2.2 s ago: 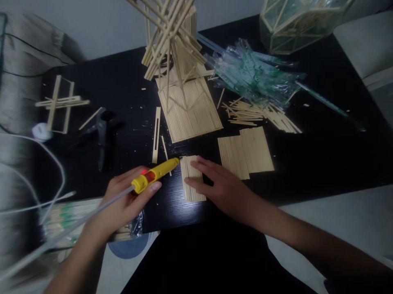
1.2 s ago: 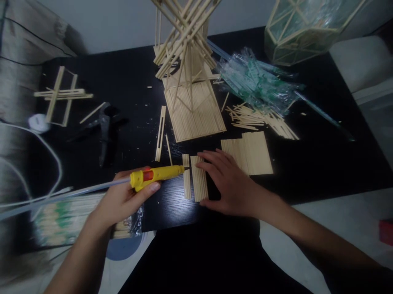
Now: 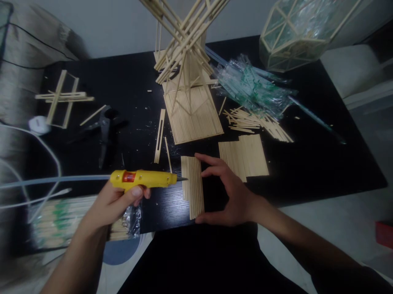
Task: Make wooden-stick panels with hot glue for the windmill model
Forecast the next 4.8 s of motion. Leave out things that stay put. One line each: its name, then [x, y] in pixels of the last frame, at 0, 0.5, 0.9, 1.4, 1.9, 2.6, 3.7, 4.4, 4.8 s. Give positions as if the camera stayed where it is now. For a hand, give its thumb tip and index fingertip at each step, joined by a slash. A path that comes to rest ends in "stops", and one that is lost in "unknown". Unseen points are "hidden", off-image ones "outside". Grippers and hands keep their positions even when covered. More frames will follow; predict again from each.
yellow hot glue gun: [141, 179] [141, 176] [139, 174] [137, 172] [106, 150] [104, 139] [100, 147] stops
tapered wooden-stick panel: [196, 187] [195, 189] [195, 191] [194, 194] [200, 187] [198, 177] [194, 176] stops
left hand: [142, 188]/[147, 195] [141, 186]/[145, 194] [141, 182]/[143, 192] [138, 180]/[142, 191] [120, 158]/[117, 154] [126, 164]/[123, 148] [189, 197]/[191, 170] [190, 197]/[193, 173] [191, 198]/[192, 173]
right hand: [198, 223]/[200, 176] [199, 225]/[199, 178] [199, 228]/[198, 182] [198, 231]/[198, 187] [202, 219]/[203, 181] [199, 200]/[194, 165] [196, 202]/[191, 166] [195, 201]/[189, 168] [195, 202]/[189, 168]

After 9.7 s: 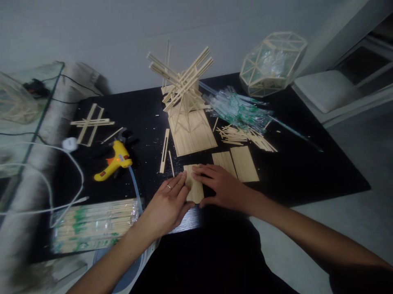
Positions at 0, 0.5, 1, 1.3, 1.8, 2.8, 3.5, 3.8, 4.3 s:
yellow hot glue gun: [119, 160] [119, 160] [119, 160] [119, 160] [119, 160] [119, 160] [118, 171] [117, 178] [147, 195]
left hand: [193, 201]/[191, 190] [187, 196]/[185, 196] [193, 204]/[188, 189] [191, 203]/[193, 185] [191, 202]/[193, 189] [116, 171]/[108, 156] unknown
right hand: [197, 209]/[188, 177] [198, 209]/[188, 176] [197, 208]/[188, 176] [198, 209]/[189, 176] [198, 207]/[188, 176] [199, 208]/[189, 169] [194, 201]/[192, 170] [194, 197]/[197, 163] [191, 200]/[192, 168]

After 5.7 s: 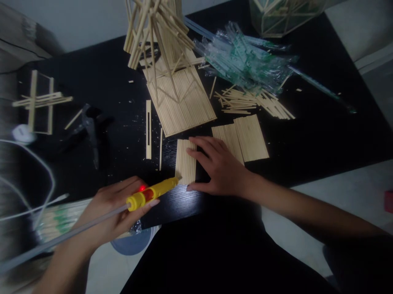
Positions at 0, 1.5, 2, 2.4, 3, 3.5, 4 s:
yellow hot glue gun: [152, 194] [154, 178] [155, 170] [153, 182] [150, 195] [155, 176] [147, 195]
left hand: [155, 201]/[145, 207] [157, 187]/[146, 190] [158, 179]/[153, 179] unknown

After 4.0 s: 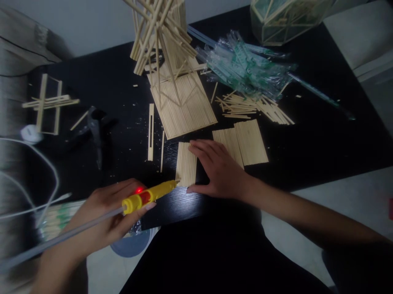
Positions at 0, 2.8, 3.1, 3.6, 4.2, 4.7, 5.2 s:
yellow hot glue gun: [149, 196] [152, 155] [143, 165] [93, 136] [93, 140] stops
left hand: [152, 204]/[145, 206] [159, 161]/[151, 174] [144, 174]/[139, 175] [95, 152]/[90, 135] [175, 188]/[177, 158] [184, 191]/[183, 158] [185, 191]/[182, 157]
right hand: [186, 192]/[186, 149] [186, 192]/[187, 142] [186, 190]/[186, 143] [189, 187]/[185, 145] [192, 191]/[184, 153] [193, 189]/[185, 159] [192, 189]/[186, 158]

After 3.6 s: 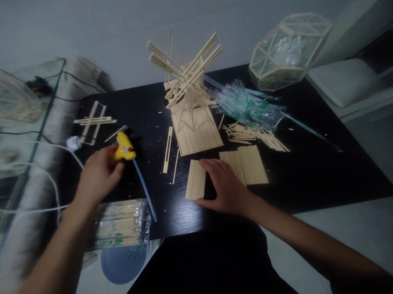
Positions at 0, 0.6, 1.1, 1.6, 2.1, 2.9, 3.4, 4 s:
tapered wooden-stick panel: [196, 180] [197, 182] [197, 181] [197, 181] [193, 189] [119, 127] [117, 127] [123, 128]
left hand: [123, 162]/[121, 148] [184, 199]/[189, 172] [192, 204]/[193, 173] [193, 204]/[192, 172] [188, 210]/[187, 160] [74, 128]/[142, 121] [72, 130]/[141, 120] [81, 130]/[146, 121]
right hand: [197, 201]/[197, 162] [199, 205]/[195, 169] [200, 203]/[195, 174] [199, 202]/[196, 173] [198, 216]/[195, 172] [191, 202]/[187, 181] [196, 206]/[192, 189] [193, 203]/[188, 186]

